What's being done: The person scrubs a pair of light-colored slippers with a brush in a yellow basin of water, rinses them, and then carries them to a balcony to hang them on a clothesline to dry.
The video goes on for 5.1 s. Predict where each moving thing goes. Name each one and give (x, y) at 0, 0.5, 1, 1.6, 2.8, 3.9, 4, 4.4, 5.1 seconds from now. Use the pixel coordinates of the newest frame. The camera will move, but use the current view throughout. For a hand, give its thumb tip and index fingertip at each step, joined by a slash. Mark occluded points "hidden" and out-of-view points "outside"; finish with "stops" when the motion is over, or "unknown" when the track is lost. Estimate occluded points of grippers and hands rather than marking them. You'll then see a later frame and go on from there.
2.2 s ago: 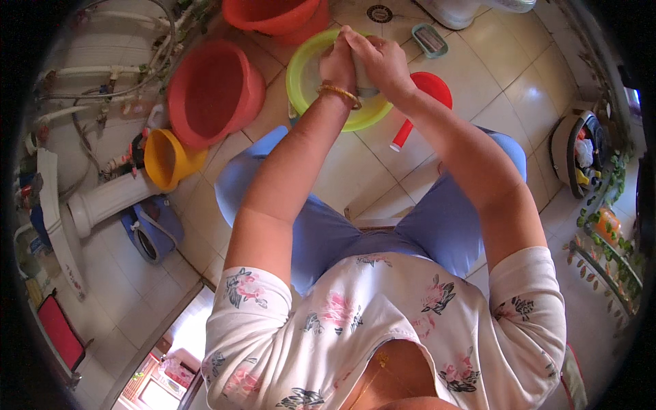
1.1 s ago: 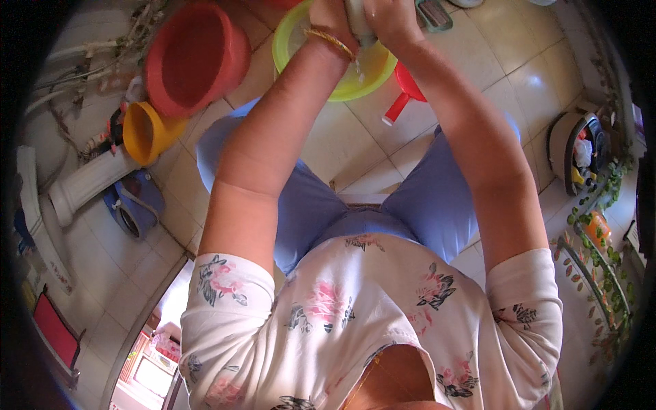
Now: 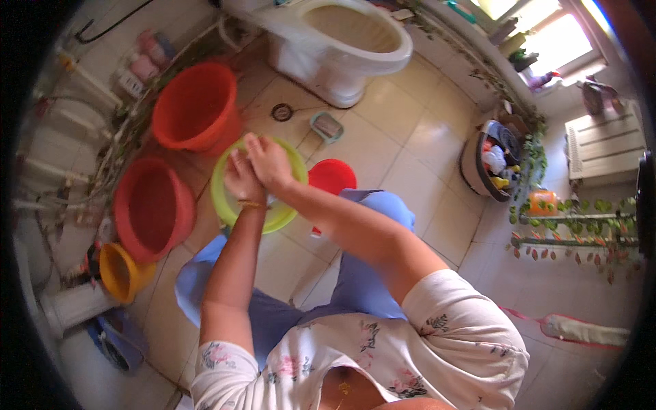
pale green and white insoles: (246, 159) hidden hidden (253, 160) (247, 156) (240, 139) (238, 137) (251, 140) (242, 151)
left hand: (230, 152)/(244, 157) (235, 156)/(248, 157) (238, 156)/(248, 156) (241, 147)/(244, 145) (243, 151)/(244, 156) (249, 148)/(237, 138) (248, 146)/(235, 138) (258, 147)/(243, 138) (259, 155)/(245, 142)
right hand: (244, 140)/(250, 151) (249, 151)/(249, 160) (251, 150)/(250, 160) (259, 134)/(258, 141) (258, 131)/(250, 149) (267, 109)/(268, 116) (265, 112)/(265, 116) (272, 117)/(251, 141) (255, 138)/(245, 155)

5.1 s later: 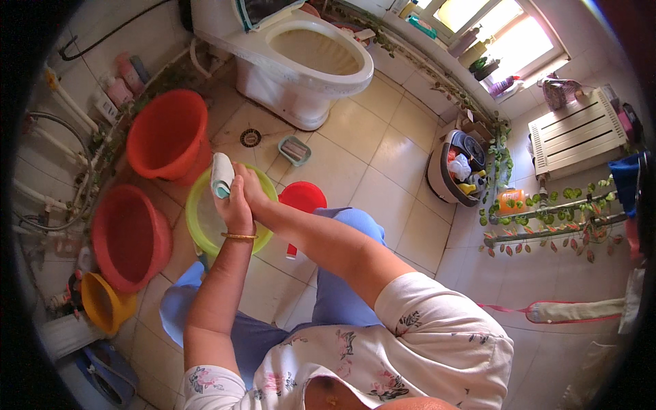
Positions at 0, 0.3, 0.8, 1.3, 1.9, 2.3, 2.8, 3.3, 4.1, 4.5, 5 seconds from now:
pale green and white insoles: (221, 175) (223, 175) (232, 166) (221, 173) (254, 181) (232, 183) (213, 173) (208, 172) (219, 186) (230, 196) (202, 190)
left hand: (238, 178)/(224, 166) (241, 179)/(225, 165) (225, 170)/(219, 160) (229, 187)/(217, 179) (245, 201)/(249, 179) (228, 202)/(225, 182) (206, 183)/(192, 177) (198, 182)/(204, 177) (211, 181)/(201, 184) (234, 202)/(225, 189) (198, 191)/(197, 178)
right hand: (233, 162)/(224, 179) (234, 166)/(226, 175) (243, 143)/(242, 155) (251, 151)/(231, 161) (253, 152)/(250, 163) (246, 155)/(235, 163) (220, 171)/(225, 179) (219, 174)/(229, 183) (230, 156)/(234, 145) (225, 169)/(231, 171) (204, 151)/(193, 159)

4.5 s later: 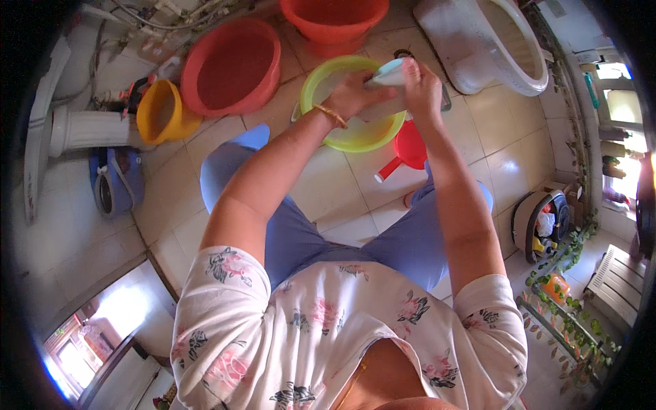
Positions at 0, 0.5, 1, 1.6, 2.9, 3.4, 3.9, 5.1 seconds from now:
pale green and white insoles: (387, 84) (387, 56) (238, 58) (194, 107) (251, 64) (261, 61) (268, 58) (282, 66)
blue scrub brush: (292, 138) (292, 138) (292, 138) (291, 127) (377, 99) outside outside (295, 11)
left hand: (390, 91)/(383, 76) (396, 51)/(394, 42) (208, 63)/(231, 57) (153, 120)/(199, 101) (226, 68)/(254, 65) (238, 59)/(260, 57) (246, 56)/(268, 56) (257, 64)/(273, 64)
right hand: (405, 59)/(402, 66) (412, 28)/(390, 27) (363, 116)/(369, 113) (295, 143)/(306, 144) (382, 116)/(387, 112) (449, 40)/(450, 34) outside (313, 22)/(320, 22)

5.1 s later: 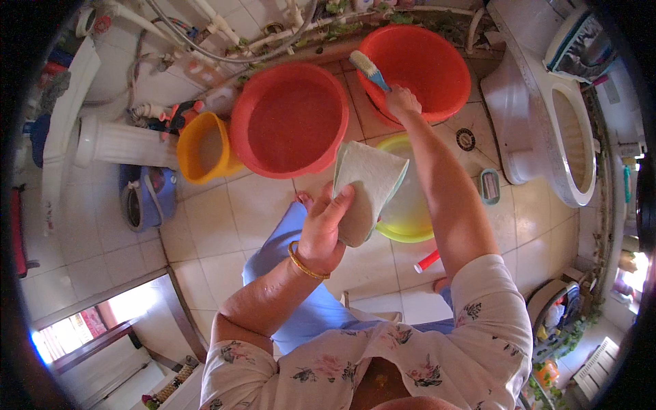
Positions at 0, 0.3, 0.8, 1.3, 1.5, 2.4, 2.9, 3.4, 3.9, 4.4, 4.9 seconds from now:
pale green and white insoles: (367, 188) (375, 187) (375, 181) (383, 178) (383, 182) (453, 196) (428, 245) (420, 278) (414, 304) stops
blue scrub brush: (372, 74) (385, 85) stops
red plastic water ladle: (428, 260) (428, 260) (428, 260) (479, 235) (477, 221) (475, 213) stops
left hand: (341, 183)/(354, 175) (345, 182)/(363, 179) (353, 177)/(374, 181) (363, 173)/(380, 173) (368, 178)/(380, 176) (428, 219)/(413, 164) (430, 233)/(435, 199) (421, 282)/(431, 255) (415, 306)/(428, 286) (408, 294)/(417, 274) (415, 298)/(425, 276)
right hand: (388, 91)/(394, 89) (416, 104)/(427, 95) (427, 257)/(422, 259) (440, 249)/(440, 252) (444, 241)/(444, 243) (456, 209)/(454, 187) (423, 256)/(427, 238) (442, 276)/(454, 259) (475, 242)/(458, 249) (422, 297)/(433, 291) (463, 253)/(459, 252)

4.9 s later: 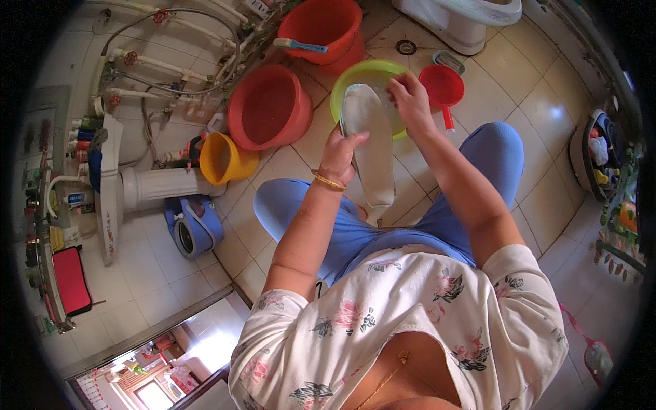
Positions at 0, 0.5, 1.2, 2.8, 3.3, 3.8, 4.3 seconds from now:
pale green and white insoles: (370, 143) (363, 140) (363, 128) (408, 63) outside hidden (359, 88)
left hand: (364, 133)/(365, 116) (337, 106)/(334, 108) (307, 110)/(321, 112) (305, 95)/(301, 90) (301, 95)/(294, 83) (228, 83)/(238, 58) (367, 126)/(366, 120)
right hand: (385, 86)/(388, 90) (379, 164)/(374, 154) (401, 132)/(397, 137) (404, 70)/(414, 67) (425, 30)/(421, 27) outside (395, 94)/(394, 94)

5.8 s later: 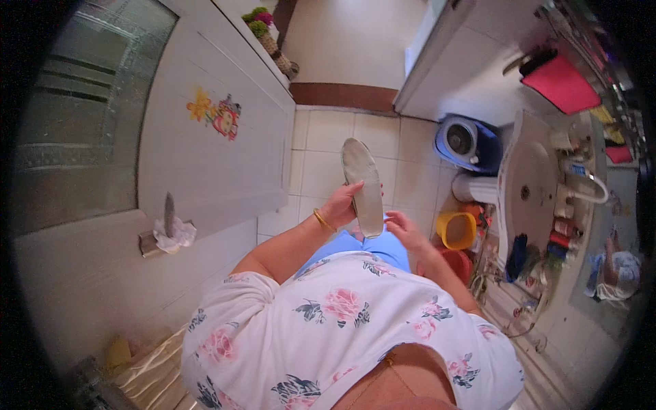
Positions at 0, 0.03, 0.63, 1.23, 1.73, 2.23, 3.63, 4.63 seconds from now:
pale green and white insoles: (363, 184) (355, 175) (273, 36) outside hidden hidden outside outside
left hand: (361, 186)/(377, 188) (353, 175)/(369, 175) (270, 32)/(278, 31) outside unknown

